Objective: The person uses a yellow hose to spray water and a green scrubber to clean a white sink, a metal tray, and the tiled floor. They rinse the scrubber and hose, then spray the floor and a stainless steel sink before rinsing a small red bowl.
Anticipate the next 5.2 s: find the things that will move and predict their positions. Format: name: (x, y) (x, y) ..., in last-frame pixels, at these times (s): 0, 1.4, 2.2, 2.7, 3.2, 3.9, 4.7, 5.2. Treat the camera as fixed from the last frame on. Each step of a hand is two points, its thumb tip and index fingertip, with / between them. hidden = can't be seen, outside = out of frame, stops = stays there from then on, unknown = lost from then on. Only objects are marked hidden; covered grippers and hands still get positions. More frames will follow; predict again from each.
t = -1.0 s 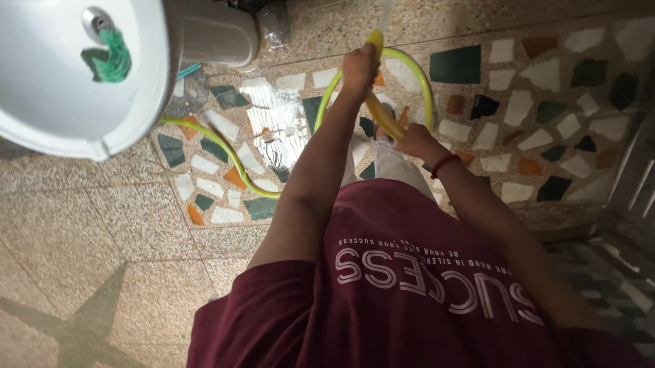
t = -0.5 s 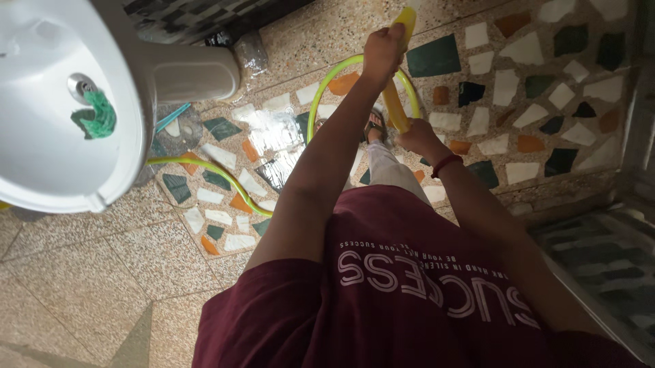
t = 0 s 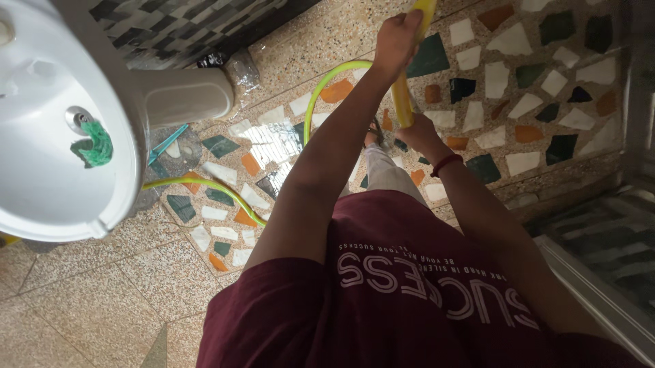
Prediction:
yellow hose: (402, 102) (419, 82) (344, 123) (320, 150) (338, 139) (336, 143) (293, 192) (227, 229)
left hand: (418, 10)/(421, 33) outside/(463, 10) (317, 56)/(326, 74) (271, 102)/(285, 113) (300, 80)/(311, 90) (282, 97)/(296, 103) (237, 199)/(249, 194) (180, 250)/(189, 241)
right hand: (397, 134)/(401, 127) (399, 112)/(405, 106) (363, 149)/(366, 136) (347, 164)/(348, 153) (358, 159)/(356, 147) (360, 159)/(357, 144) (319, 186)/(320, 179) (251, 214)/(251, 205)

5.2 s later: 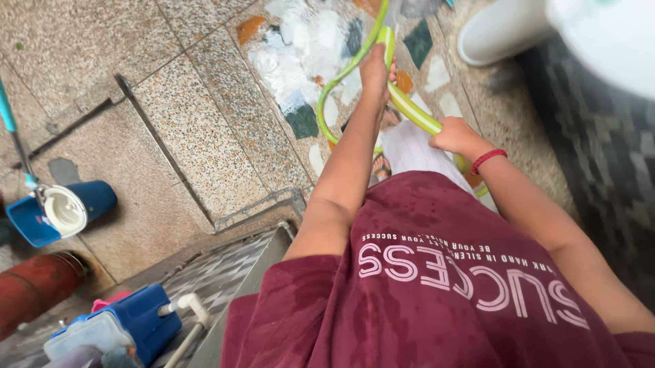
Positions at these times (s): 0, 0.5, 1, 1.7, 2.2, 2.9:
yellow hose: (412, 111) outside outside outside outside outside
left hand: (381, 44)/(393, 57) outside outside outside outside unknown
right hand: (435, 143)/(438, 137) (377, 15)/(380, 10) outside outside outside outside

